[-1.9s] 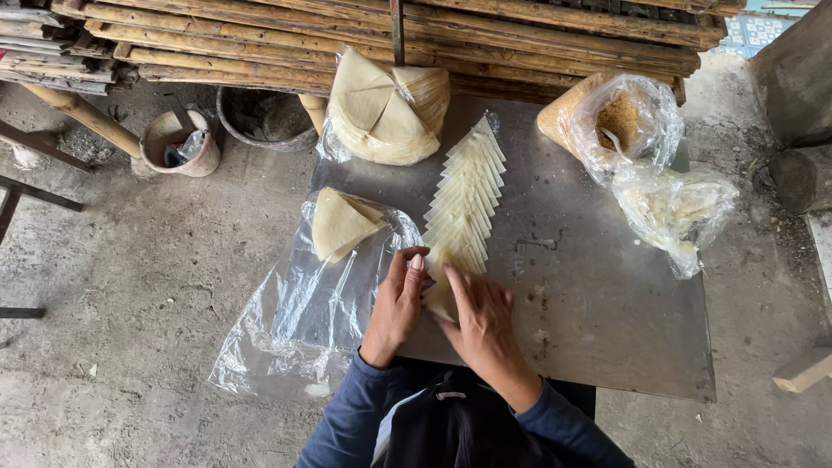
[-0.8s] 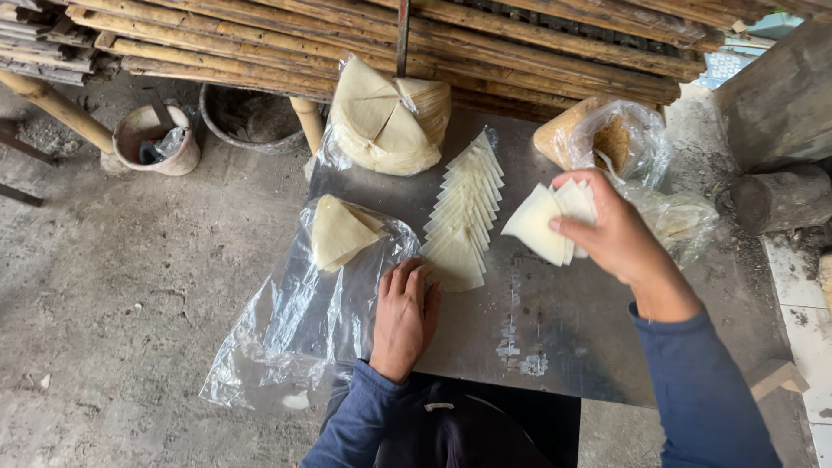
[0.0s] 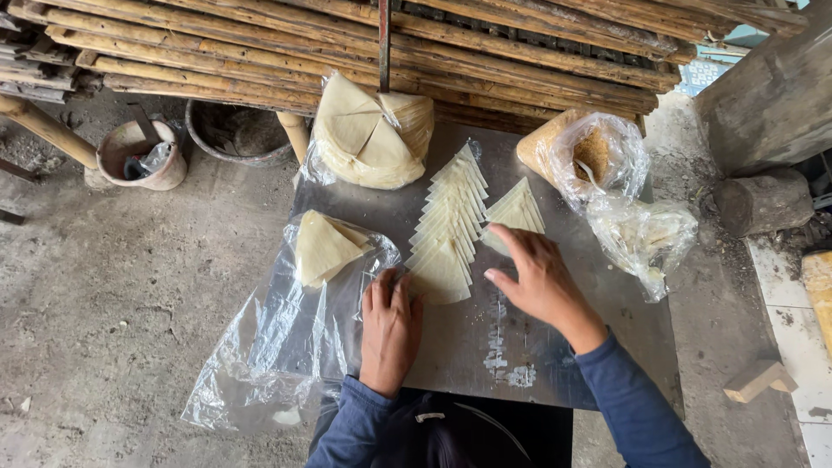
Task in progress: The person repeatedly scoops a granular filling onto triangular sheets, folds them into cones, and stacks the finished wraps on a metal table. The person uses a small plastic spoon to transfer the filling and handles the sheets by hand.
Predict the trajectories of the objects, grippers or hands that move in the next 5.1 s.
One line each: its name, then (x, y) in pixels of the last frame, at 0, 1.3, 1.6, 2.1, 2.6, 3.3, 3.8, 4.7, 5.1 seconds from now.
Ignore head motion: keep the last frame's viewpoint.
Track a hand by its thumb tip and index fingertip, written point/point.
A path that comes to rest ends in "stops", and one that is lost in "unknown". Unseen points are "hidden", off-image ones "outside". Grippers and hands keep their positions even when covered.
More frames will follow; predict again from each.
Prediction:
thin pale triangular wrapper: (439, 277) (447, 277) (533, 225) (496, 271) (488, 299) stops
small white plastic spoon: (586, 172) (586, 172) (586, 172) (586, 172) (586, 172) (589, 167) (612, 164) (599, 169) (597, 215)
left hand: (418, 299)/(406, 275) (417, 282)/(412, 277) (438, 298)/(437, 295) (463, 292)/(464, 286) (476, 305)/(468, 292) (474, 306)/(468, 294) (469, 304)/(465, 291) (466, 309)/(460, 296) (462, 310)/(456, 297)
right hand: (489, 272)/(493, 224) (461, 286)/(465, 249) (538, 237)/(548, 203) (499, 305)/(483, 276) (512, 308)/(518, 282) (599, 182)/(600, 173) (643, 178)/(635, 171) (632, 182)/(625, 175) (635, 238)/(628, 230)

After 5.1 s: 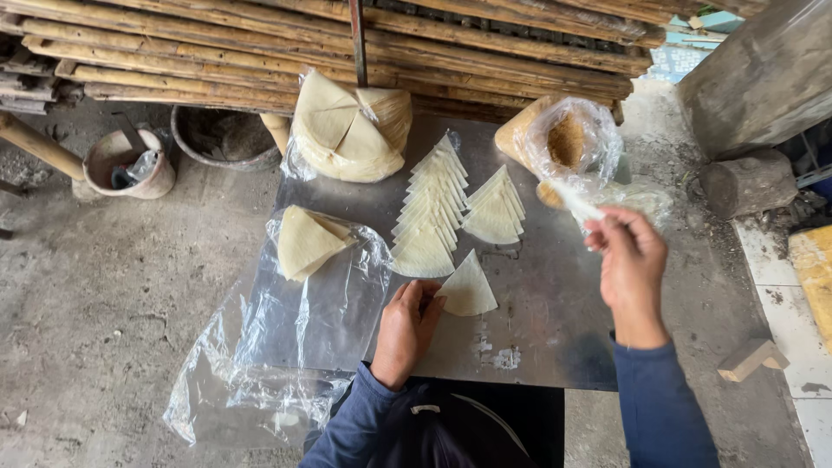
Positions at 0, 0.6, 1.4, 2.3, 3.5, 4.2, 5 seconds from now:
thin pale triangular wrapper: (468, 289) (468, 289) (468, 289) (468, 289) (468, 289) (464, 289) (473, 309)
small white plastic spoon: (569, 200) (477, 291) (467, 293) (470, 286) (584, 165) (557, 157) (557, 157)
left hand: (441, 299)/(435, 286) (437, 296)/(433, 288) (433, 298)/(431, 287) (432, 299)/(431, 289) (435, 302)/(436, 289) (446, 308)/(444, 294) (460, 330)/(460, 317)
right hand: (607, 221)/(600, 214) (513, 301)/(509, 291) (506, 313)/(498, 298) (510, 307)/(501, 295) (605, 186)/(610, 170) (486, 308)/(482, 297) (505, 324)/(496, 313)

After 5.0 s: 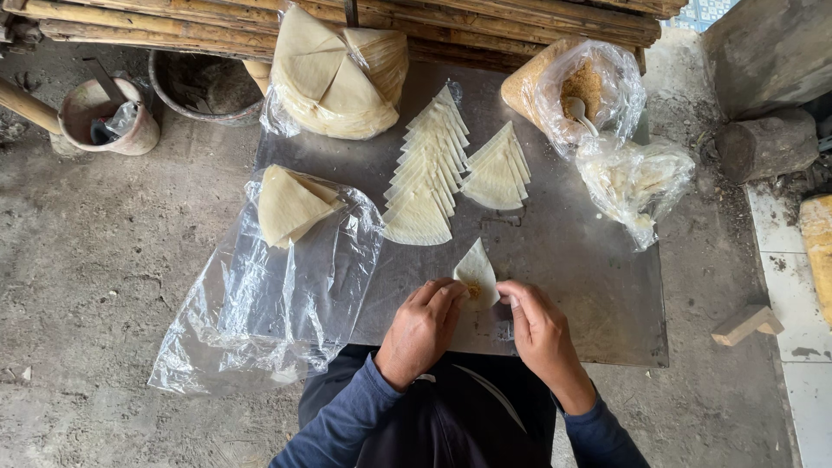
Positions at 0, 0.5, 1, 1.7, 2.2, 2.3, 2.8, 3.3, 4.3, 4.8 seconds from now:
left hand: (462, 300)/(462, 287) (467, 302)/(466, 281) (467, 305)/(471, 287) (464, 316)/(469, 288) (468, 305)/(466, 291) (462, 301)/(464, 286) (467, 288)/(467, 275) (464, 300)/(466, 283) (466, 286)/(460, 277) (464, 281)/(460, 271)
right hand: (509, 295)/(500, 283) (485, 298)/(489, 282) (481, 309)/(479, 290) (479, 303)/(476, 284) (485, 313)/(478, 296) (487, 308)/(481, 290) (485, 297)/(489, 283) (476, 305)/(476, 292) (474, 297)/(478, 279) (478, 286)/(480, 270)

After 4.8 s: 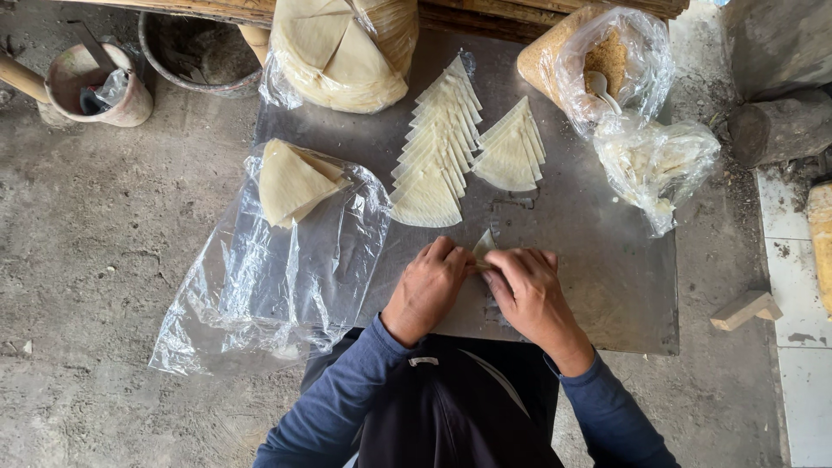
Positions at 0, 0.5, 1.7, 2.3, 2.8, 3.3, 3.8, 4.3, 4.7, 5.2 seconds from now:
thin pale triangular wrapper: (482, 255) (480, 252) (479, 235) (480, 222) (510, 378) hidden hidden hidden hidden hidden
thin pale triangular wrapper: (428, 203) (428, 203) (428, 203) (428, 203) (428, 203) (428, 203) (428, 203) (427, 185) (520, 162) (479, 244)
left hand: (470, 269)/(466, 259) (474, 264)/(466, 255) (456, 254)/(472, 218) (461, 244)/(469, 214) (400, 226)/(392, 208) (406, 224)/(399, 211) (397, 209)/(392, 206) (403, 208)/(398, 192) (428, 223)/(426, 211) (456, 245)/(446, 232)
right hand: (485, 274)/(488, 259) (488, 267)/(489, 252) (477, 255)/(491, 211) (491, 229)/(489, 217) (520, 387)/(515, 374) (470, 321)/(464, 319) (488, 314)/(478, 287) (443, 182)/(441, 174) (522, 175)/(523, 169) (522, 222)/(526, 203)

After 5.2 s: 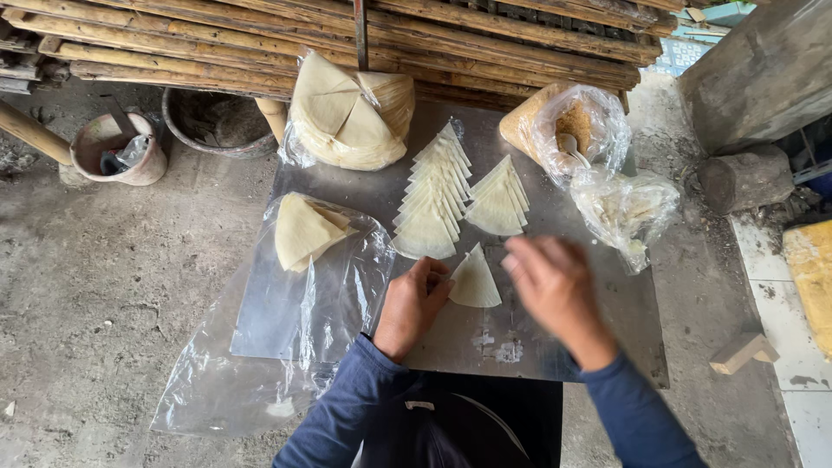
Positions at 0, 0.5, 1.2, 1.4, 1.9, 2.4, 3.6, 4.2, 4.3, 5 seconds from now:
small white plastic spoon: (572, 149) (574, 143) (573, 150) (583, 145) (597, 148) (499, 280) (480, 285) (601, 150) (582, 147) (581, 150)
right hand: (510, 261)/(513, 243) (582, 161)/(590, 152) (588, 160)/(588, 159) (606, 153)/(604, 155) (626, 167)/(622, 162) (535, 289)/(527, 284) (516, 311)/(508, 295) (630, 170)/(628, 172) (604, 157)/(610, 150) (495, 302)/(494, 292)

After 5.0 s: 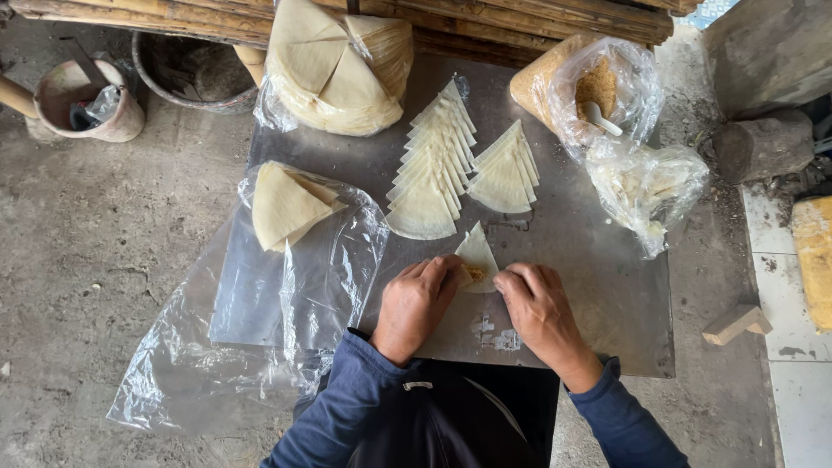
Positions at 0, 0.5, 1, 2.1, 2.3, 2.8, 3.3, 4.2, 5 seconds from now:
left hand: (459, 278)/(454, 261) (462, 280)/(461, 268) (461, 283)/(462, 271) (463, 296)/(468, 274) (452, 290)/(465, 274) (464, 285)/(464, 268) stops
right hand: (499, 287)/(499, 277) (503, 289)/(500, 278) (497, 281)/(486, 265) (488, 289)/(480, 275) (482, 298)/(481, 278) (476, 296)/(479, 274) (474, 295)/(477, 271) (477, 291)/(481, 273) (490, 281)/(482, 271)

